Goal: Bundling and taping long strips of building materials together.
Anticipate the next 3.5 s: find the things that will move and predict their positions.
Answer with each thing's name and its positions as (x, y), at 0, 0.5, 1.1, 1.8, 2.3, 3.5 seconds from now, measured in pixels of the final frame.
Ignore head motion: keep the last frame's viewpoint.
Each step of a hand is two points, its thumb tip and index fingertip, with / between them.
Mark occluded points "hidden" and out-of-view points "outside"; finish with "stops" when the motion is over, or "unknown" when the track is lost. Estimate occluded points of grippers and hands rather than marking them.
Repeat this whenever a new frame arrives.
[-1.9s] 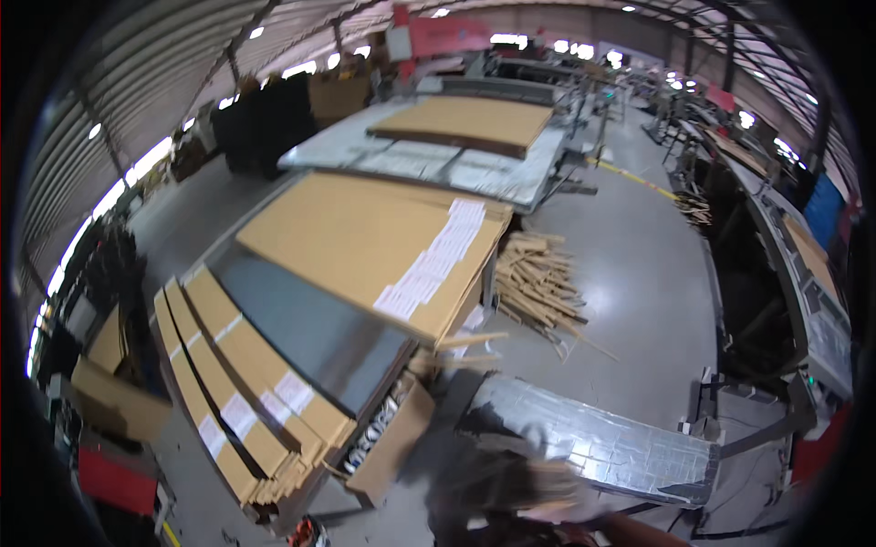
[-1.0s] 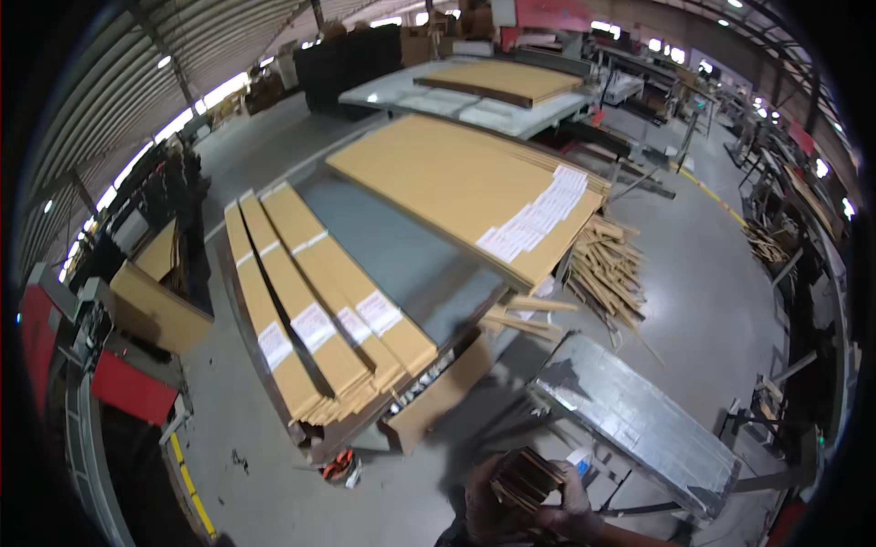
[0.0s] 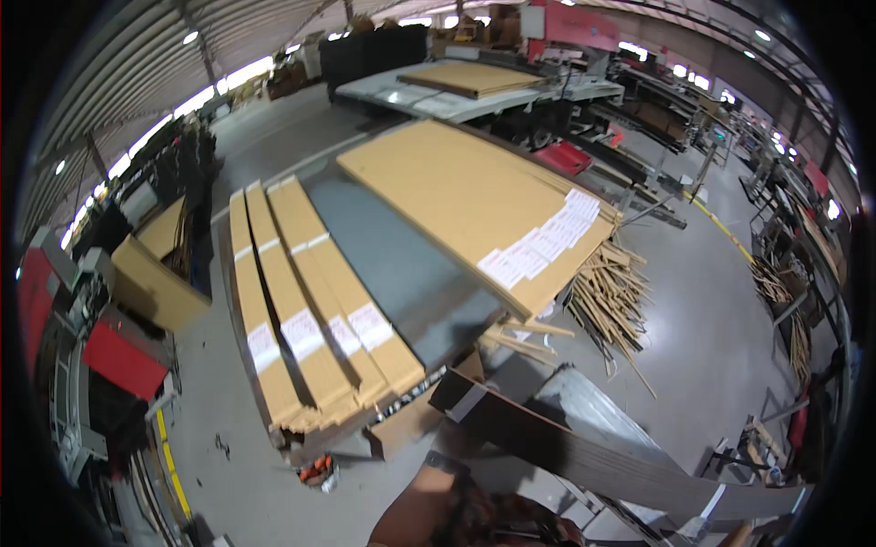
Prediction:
bundle of long tan strips: (602, 468) (609, 379) (706, 453) (633, 409) (599, 388) (377, 225)
left hand: (470, 413)/(479, 389) (505, 327)/(523, 291) (520, 419)/(522, 410) (436, 473)/(422, 453) (479, 349)/(505, 342) (505, 299)/(497, 281)
right hand: (725, 472)/(724, 467) (700, 463)/(704, 463) (801, 439)/(807, 429) (482, 499)/(496, 472) (570, 473)/(572, 457) (619, 390)/(616, 386)

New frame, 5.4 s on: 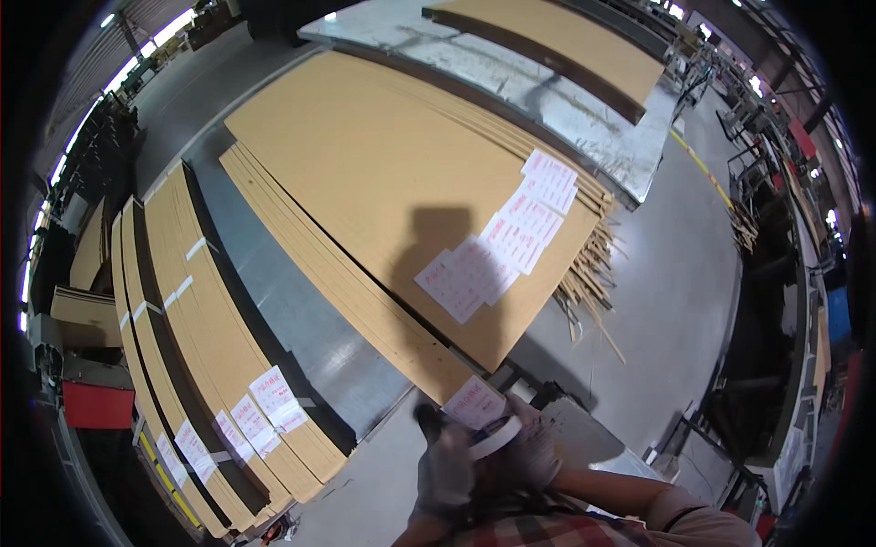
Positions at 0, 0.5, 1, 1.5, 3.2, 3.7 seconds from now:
bundle of long tan strips: (349, 298) (357, 300) (438, 379) (446, 384) (526, 445) (519, 435)
roll of white tape: (494, 438) (525, 372) (531, 376) (515, 384) (523, 457) hidden
left hand: (440, 428)/(469, 436) (475, 401)/(450, 378) (473, 418)/(452, 411) (478, 412)/(477, 403) (519, 483)/(504, 477) (467, 423)/(498, 421)
right hand: (482, 449)/(499, 419) (524, 396)/(527, 382) (507, 420)/(498, 392) (517, 399)/(503, 392) (541, 437)/(517, 429) (504, 431)/(507, 408)

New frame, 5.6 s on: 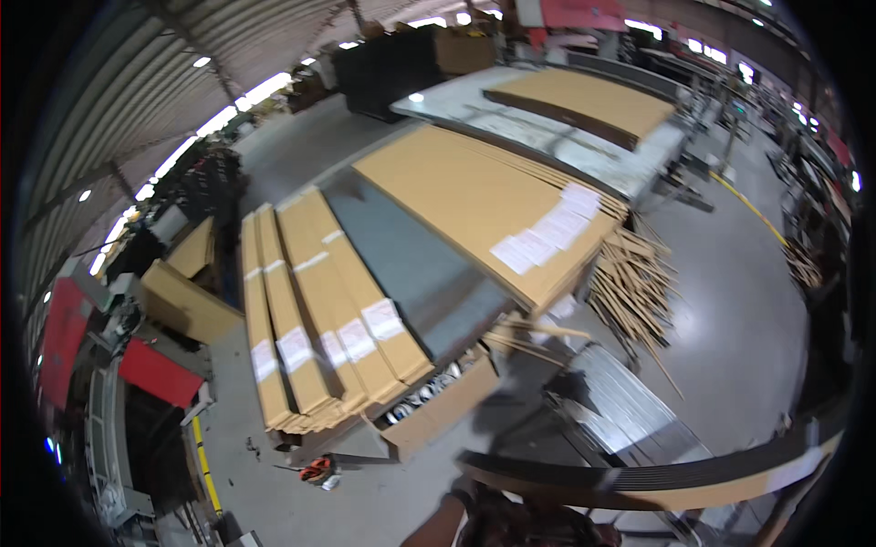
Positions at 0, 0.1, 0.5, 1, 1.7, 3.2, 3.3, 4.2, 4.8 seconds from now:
bundle of long tan strips: (650, 481) (655, 471) (533, 479) (520, 484) (656, 472) (346, 266) stops
bundle of long tan strips: (438, 223) (438, 223) (438, 223) (438, 223) (438, 223) (474, 231) (469, 230) (487, 284) (487, 299)
roll of white tape: hidden hidden hidden hidden hidden hidden hidden (611, 324) (576, 341)
left hand: (481, 475)/(469, 461) (513, 482)/(501, 464) (542, 507)/(516, 462) (478, 496)/(515, 468) (439, 514)/(456, 516) (546, 294)/(538, 266) (542, 297)/(531, 274) (571, 350)/(528, 312) (549, 381)/(549, 385)
right hand: (764, 461)/(774, 443) (708, 477)/(716, 451) (541, 490)/(556, 457) (531, 504)/(543, 478) (807, 432)/(800, 406) (566, 296)/(562, 302) (561, 293)/(555, 294) (608, 350)/(588, 326) (581, 352)/(571, 353)

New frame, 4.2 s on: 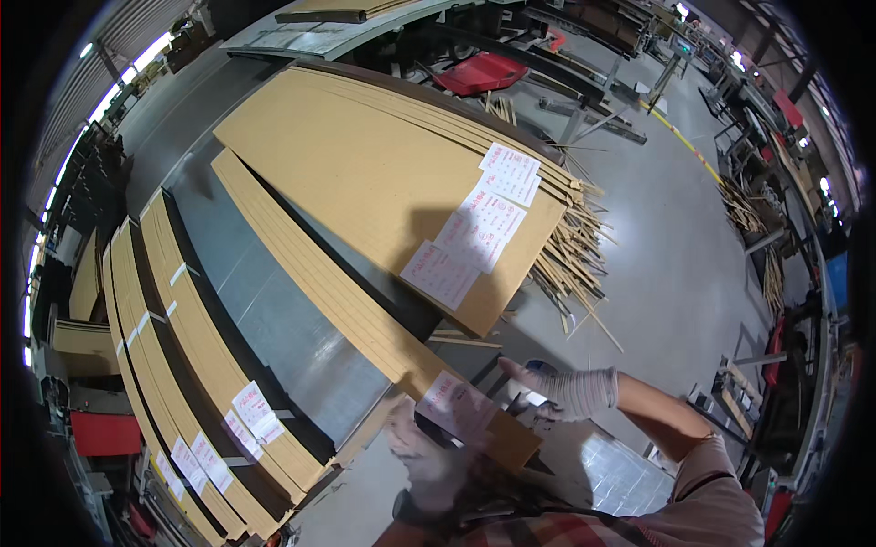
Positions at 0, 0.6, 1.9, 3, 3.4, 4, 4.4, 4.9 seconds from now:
bundle of long tan strips: (353, 315) (358, 310) (359, 323) (393, 351) (415, 364) (479, 429) (499, 445) (497, 442)
roll of white tape: (539, 373) (490, 372) (499, 369) (469, 413) (494, 385) (471, 380) (496, 417) (512, 386)
left hand: (487, 434)/(414, 404) (464, 425)/(466, 424) (445, 419)/(480, 406) (387, 426)/(417, 425) (446, 403)/(426, 409) (434, 397)/(458, 400) (493, 463)/(467, 446) (478, 425)/(487, 419)
right hand: (539, 415)/(507, 377) (500, 390)/(486, 386) (488, 369)/(498, 366) (465, 432)/(472, 405) (496, 398)/(499, 395) (454, 392)/(468, 383) (507, 446)/(502, 416) (501, 399)/(504, 385)

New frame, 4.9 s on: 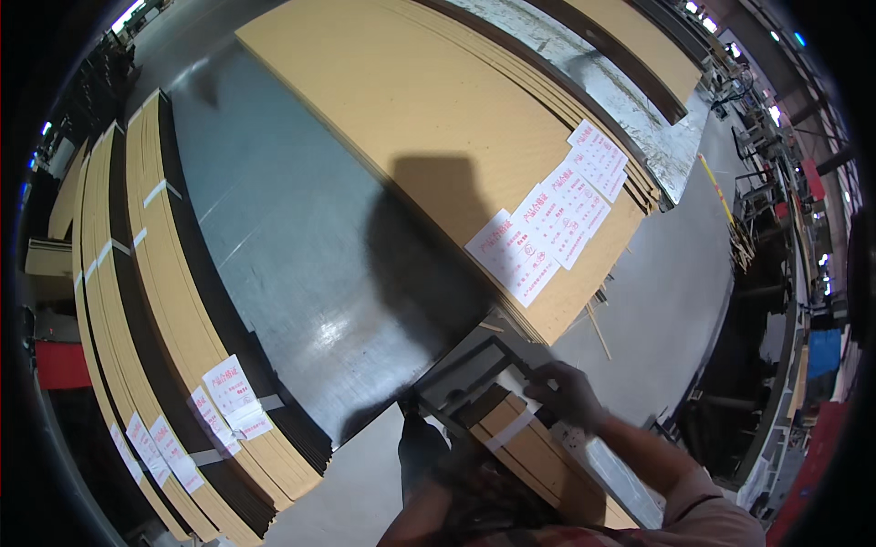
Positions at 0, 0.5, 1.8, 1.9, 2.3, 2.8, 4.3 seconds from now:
bundle of long tan strips: (534, 458) (566, 482) outside outside outside (628, 532) (134, 315)
left hand: (492, 423)/(498, 415) (492, 427)/(488, 418) (405, 477)/(423, 454) (397, 466)/(412, 453) outside/(468, 540) (388, 510)/(412, 505) outside/(238, 540)
right hand: (528, 401)/(533, 386) (499, 483)/(508, 439) outside outside outside (703, 506)/(717, 498) (329, 476)/(349, 444)

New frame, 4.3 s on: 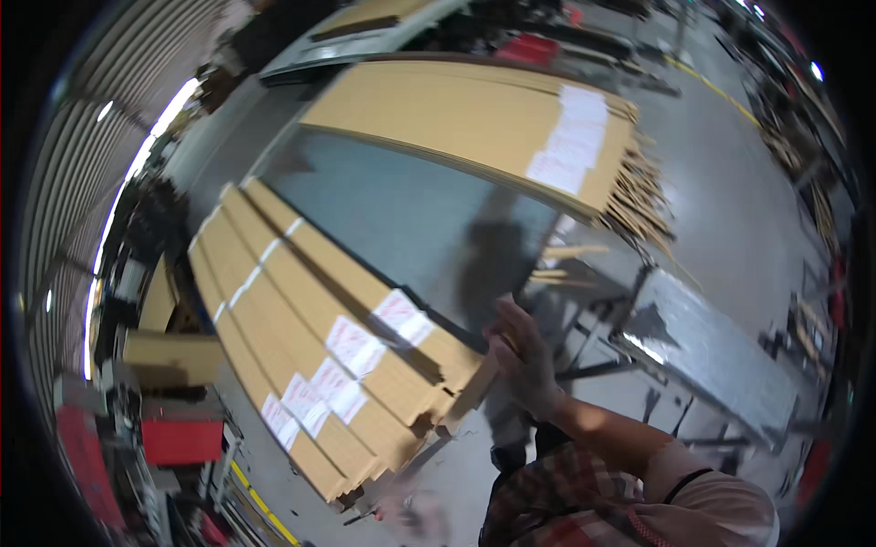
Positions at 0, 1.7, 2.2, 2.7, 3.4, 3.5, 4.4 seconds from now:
bundle of long tan strips: (452, 142) (452, 142) (452, 142) (452, 142) (452, 142) (452, 142) (498, 189)
roll of white tape: hidden (446, 370) (513, 441) (590, 316) (665, 232) (639, 231) (615, 250)
left hand: (427, 486)/(396, 471) (440, 377)/(443, 368) (513, 431)/(533, 434) (591, 318)/(599, 303) (641, 267)/(640, 265) (611, 233)/(608, 219) (596, 288)/(575, 283)
right hand: (481, 347)/(490, 309) (438, 337)/(440, 328) (580, 501)/(579, 492) (664, 331)/(635, 314) (659, 263)/(655, 238) (631, 242)/(626, 225) (601, 253)/(604, 262)

